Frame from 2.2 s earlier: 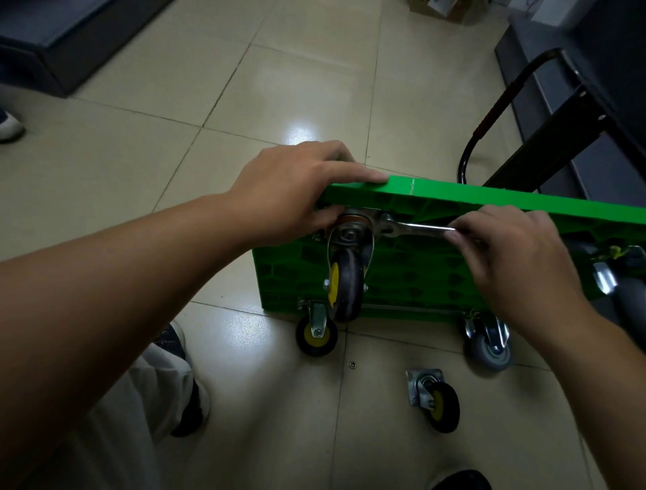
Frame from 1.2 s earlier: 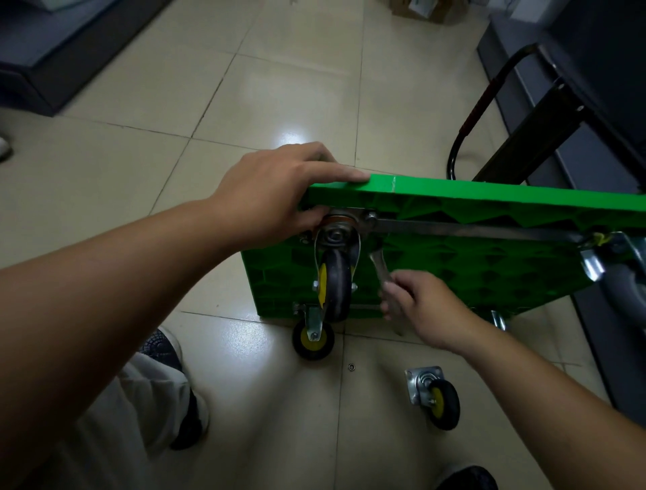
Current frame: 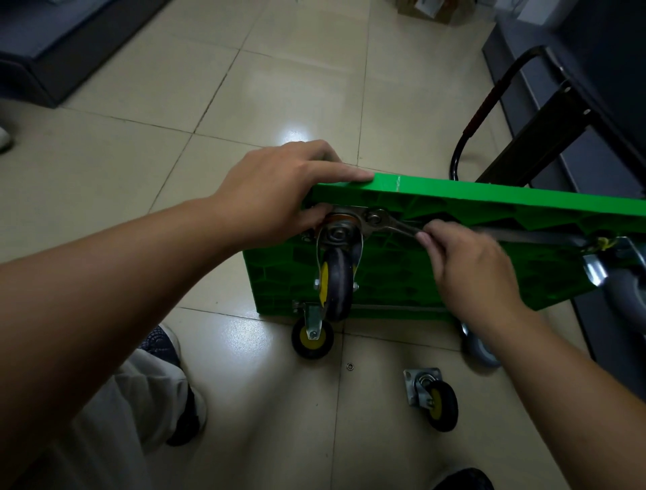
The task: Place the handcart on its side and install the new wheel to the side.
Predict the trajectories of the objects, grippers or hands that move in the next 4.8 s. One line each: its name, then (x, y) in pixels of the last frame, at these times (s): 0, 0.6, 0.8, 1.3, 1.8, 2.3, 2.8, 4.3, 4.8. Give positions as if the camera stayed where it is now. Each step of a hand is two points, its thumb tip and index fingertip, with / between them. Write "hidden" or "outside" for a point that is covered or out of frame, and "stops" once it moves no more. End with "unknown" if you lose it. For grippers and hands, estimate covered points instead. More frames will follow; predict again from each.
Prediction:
silver open-end wrench: (416, 233) (436, 305) (430, 237) (431, 217) (404, 247) (432, 274) (443, 217) (374, 258) (437, 308)
right hand: (423, 235)/(428, 247) (436, 301)/(455, 315) (436, 244)/(442, 251) (443, 216)/(450, 222) (407, 247)/(406, 264) (434, 274)/(452, 287) (452, 220)/(453, 223) (373, 258)/(360, 282) (439, 310)/(455, 327)

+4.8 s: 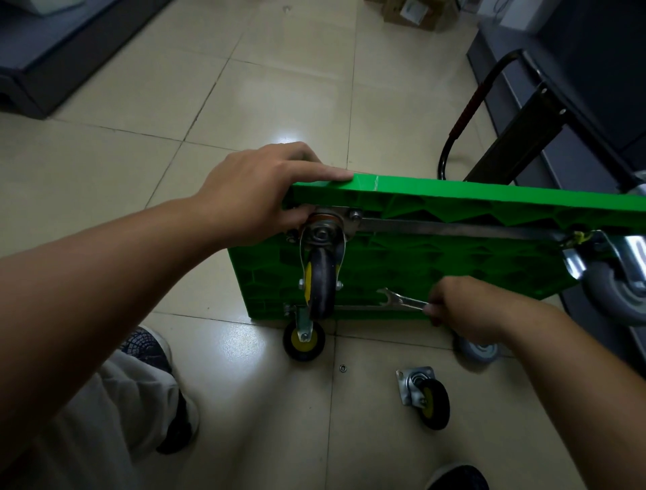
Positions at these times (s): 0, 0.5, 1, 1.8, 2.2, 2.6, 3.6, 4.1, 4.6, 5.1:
silver open-end wrench: (422, 305) (413, 218) (404, 224) (414, 272) (407, 216) (404, 217) (364, 250) (408, 300) (412, 214) (410, 219)
right hand: (424, 307)/(439, 323) (414, 214)/(423, 213) (403, 224)/(419, 230) (410, 275)/(431, 283) (404, 218)/(416, 212) (402, 212)/(426, 212) (360, 256)/(354, 280) (412, 301)/(439, 314) (416, 216)/(421, 220) (414, 220)/(421, 222)

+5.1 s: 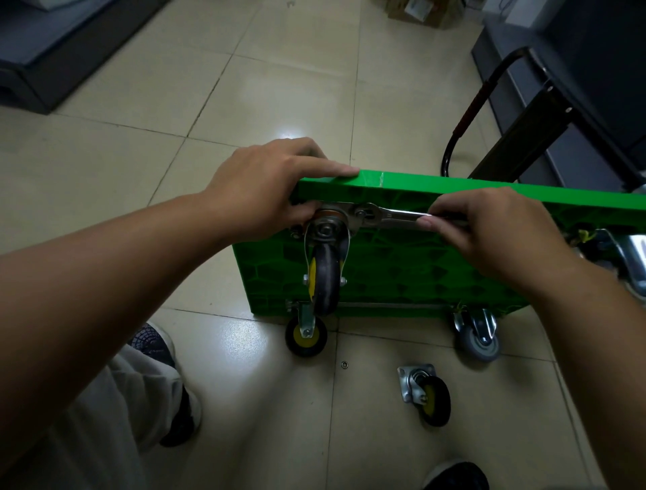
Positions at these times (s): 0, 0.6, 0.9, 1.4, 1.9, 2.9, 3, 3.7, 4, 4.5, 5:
silver open-end wrench: (415, 216) (401, 224) (381, 243) (413, 276) (407, 216) (393, 232) (393, 230) (421, 232) (411, 213) (406, 194) (407, 203)
right hand: (420, 217)/(426, 219) (404, 225)/(413, 239) (379, 247)/(376, 274) (412, 280)/(445, 297) (405, 210)/(438, 224) (399, 235)/(409, 260) (397, 234)/(409, 260) (411, 233)/(443, 233) (404, 209)/(443, 206) (398, 191)/(437, 177) (403, 204)/(446, 201)

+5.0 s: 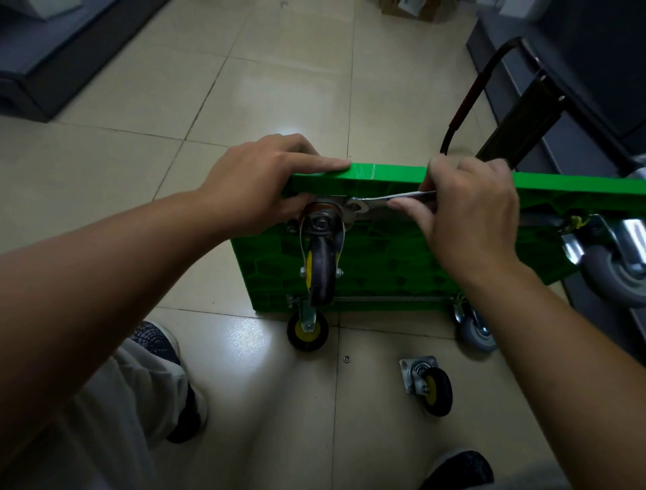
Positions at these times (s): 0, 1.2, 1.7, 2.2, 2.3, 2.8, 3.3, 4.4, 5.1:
silver open-end wrench: (403, 197) (372, 382) (373, 378) stops
small steel nut: (346, 359) (346, 359) (346, 359) (346, 359) (346, 359) hidden hidden (348, 234) (347, 231)
right hand: (394, 195)/(436, 190) (360, 386)/(363, 390) unknown

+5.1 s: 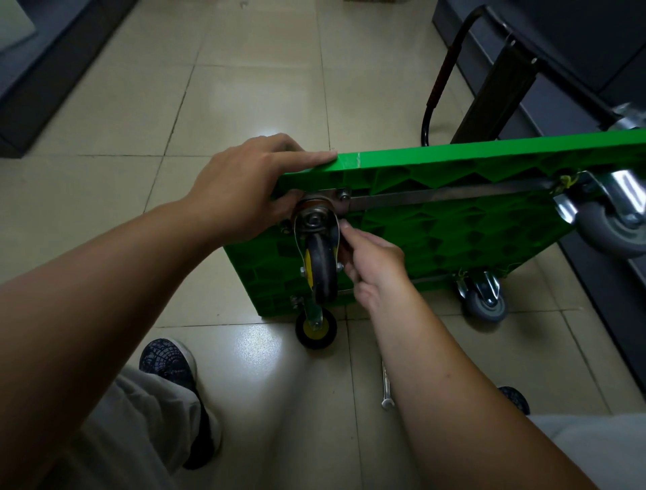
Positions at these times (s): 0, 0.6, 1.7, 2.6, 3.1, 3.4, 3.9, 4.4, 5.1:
silver open-end wrench: (386, 380) (386, 380) (386, 359) (430, 240) (384, 219) (378, 219) (354, 241) (404, 288) (383, 220)
left hand: (297, 189)/(333, 145) (297, 189)/(333, 143) (296, 191)/(326, 150) (307, 191)/(341, 142) (316, 188)/(349, 139) stops
right hand: (334, 227)/(338, 232) (330, 225)/(337, 232) (366, 381)/(385, 372) (424, 245)/(438, 248) (382, 216)/(403, 222) (380, 220)/(402, 222) (350, 249)/(347, 267) (408, 289)/(410, 281) (392, 215)/(398, 224)

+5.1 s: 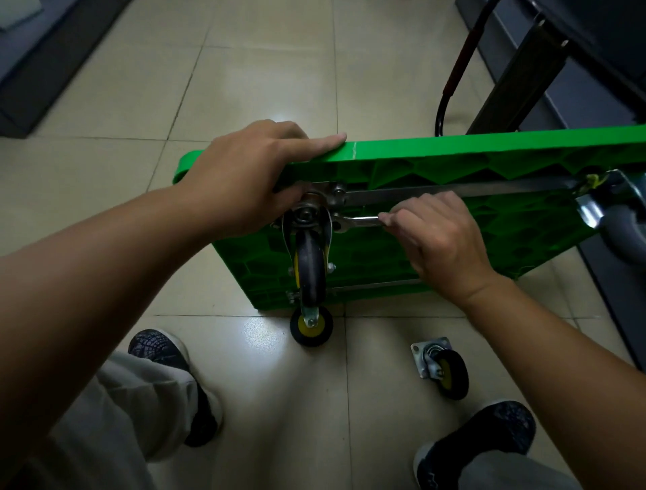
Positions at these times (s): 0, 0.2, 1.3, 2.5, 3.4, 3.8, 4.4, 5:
silver open-end wrench: (373, 220) (374, 217) (396, 234) (365, 234) (388, 221) (371, 216) (370, 210) (353, 243)
right hand: (391, 212)/(398, 223) (390, 208)/(393, 218) (411, 235)/(411, 235) (368, 236)/(373, 241) (401, 216)/(404, 217) (382, 212)/(387, 212) (374, 198)/(388, 197) (354, 244)/(350, 246)

